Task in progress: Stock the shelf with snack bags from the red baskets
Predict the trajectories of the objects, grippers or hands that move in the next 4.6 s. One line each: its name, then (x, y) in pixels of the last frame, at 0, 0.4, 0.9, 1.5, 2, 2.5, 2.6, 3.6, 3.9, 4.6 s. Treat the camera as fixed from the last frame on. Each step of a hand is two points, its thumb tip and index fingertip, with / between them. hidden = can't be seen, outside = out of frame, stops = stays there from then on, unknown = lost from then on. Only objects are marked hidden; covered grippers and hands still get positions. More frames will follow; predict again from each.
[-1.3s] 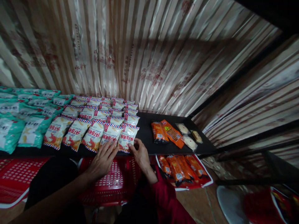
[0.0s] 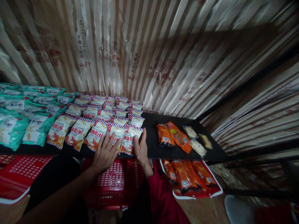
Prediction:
left hand: (119, 151)/(121, 140) (119, 150)/(121, 139) (114, 146)/(115, 135) (114, 141)/(113, 129) (113, 141)/(113, 129) (111, 142)/(113, 131) (112, 142)/(113, 131) (110, 146)/(111, 134) (109, 146)/(110, 135) (94, 142)/(90, 131)
right hand: (137, 136)/(144, 130) (134, 136)/(145, 129) (122, 144)/(125, 131) (119, 141)/(124, 128) (119, 141)/(124, 128) (117, 143)/(121, 130) (118, 142)/(120, 130) (116, 147)/(117, 135) (116, 147)/(117, 135) (115, 143)/(124, 133)

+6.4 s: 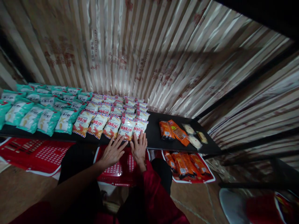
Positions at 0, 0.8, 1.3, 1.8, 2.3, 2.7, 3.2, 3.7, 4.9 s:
left hand: (124, 151)/(128, 142) (110, 138)/(110, 128) (100, 130)/(94, 122) (68, 126)/(59, 117) (42, 125)/(35, 114) (43, 123)/(38, 112) (45, 123)/(44, 113) (46, 124)/(46, 114) (49, 125)/(49, 113)
right hand: (132, 142)/(134, 133) (128, 138)/(130, 130) (120, 139)/(120, 129) (101, 132)/(100, 120) (62, 128)/(60, 117) (46, 129)/(44, 117) (47, 126)/(48, 115) (51, 124)/(57, 114) (54, 125)/(60, 115)

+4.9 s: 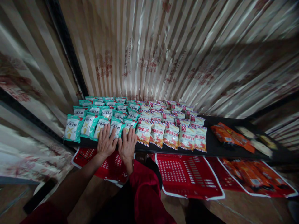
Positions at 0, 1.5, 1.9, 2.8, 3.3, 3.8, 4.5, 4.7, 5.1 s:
left hand: (116, 138)/(116, 128) (116, 138)/(114, 128) (116, 138)/(115, 128) (117, 139)/(116, 128) (138, 147)/(142, 137) (146, 145)/(150, 136) (153, 144)/(155, 135) (158, 142)/(161, 133) (161, 142)/(159, 133)
right hand: (122, 138)/(125, 129) (125, 145)/(130, 135) (131, 142)/(134, 132) (144, 136)/(147, 127) (146, 135)/(148, 126) (164, 137)/(163, 128) (162, 138)/(160, 130) (164, 136)/(161, 128) (161, 124)/(158, 118)

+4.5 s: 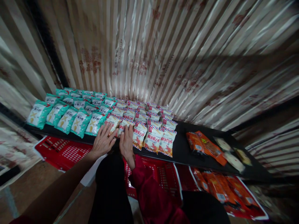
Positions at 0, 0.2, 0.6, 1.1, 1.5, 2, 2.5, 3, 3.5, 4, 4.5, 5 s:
left hand: (115, 139)/(119, 129) (121, 137)/(125, 129) (123, 137)/(125, 129) (126, 136)/(128, 128) (135, 119)/(135, 114) (134, 117)/(133, 113) (136, 113)/(137, 109) (138, 114)/(138, 109) (149, 126)/(148, 120) (148, 130)/(147, 122) (146, 140)/(146, 130) (144, 138)/(145, 129)
right hand: (123, 133)/(126, 126) (125, 131)/(127, 124) (126, 120)/(127, 114) (125, 115)/(127, 110) (137, 112)/(137, 111) (136, 109)/(134, 110) (138, 104)/(136, 109) (144, 109)/(141, 111) unknown

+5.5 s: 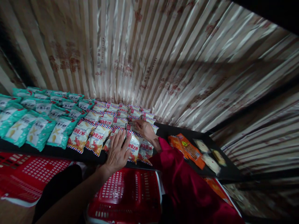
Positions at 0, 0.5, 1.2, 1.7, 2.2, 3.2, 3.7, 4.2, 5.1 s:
left hand: (129, 149)/(132, 136) (139, 156)/(141, 147) (138, 155)/(141, 147) (139, 155)/(140, 148) (142, 158)/(145, 147) (142, 110)/(140, 113) (140, 112)/(137, 115) (143, 113)/(141, 116) (147, 117)/(148, 117)
right hand: (136, 124)/(133, 126) (134, 126)/(134, 130) (134, 122)/(132, 124) (129, 120)/(129, 121) (135, 112)/(136, 114) (154, 104)/(151, 111) (157, 110)/(151, 114) (157, 112)/(150, 114) (159, 116)/(150, 115)

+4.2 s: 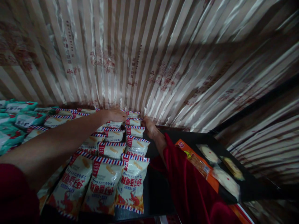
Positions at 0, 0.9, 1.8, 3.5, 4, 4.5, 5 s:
left hand: (126, 119)/(125, 123) (131, 125)/(134, 124) (128, 125)/(133, 123) (146, 192)/(149, 169) (148, 187)/(149, 163) (149, 177)/(147, 153) (130, 140)/(127, 127)
right hand: (146, 116)/(137, 119) (148, 121)/(137, 121) (146, 120)/(133, 118) (146, 124)/(132, 125) (145, 120)/(133, 121) (144, 120)/(132, 121) (143, 115)/(135, 116)

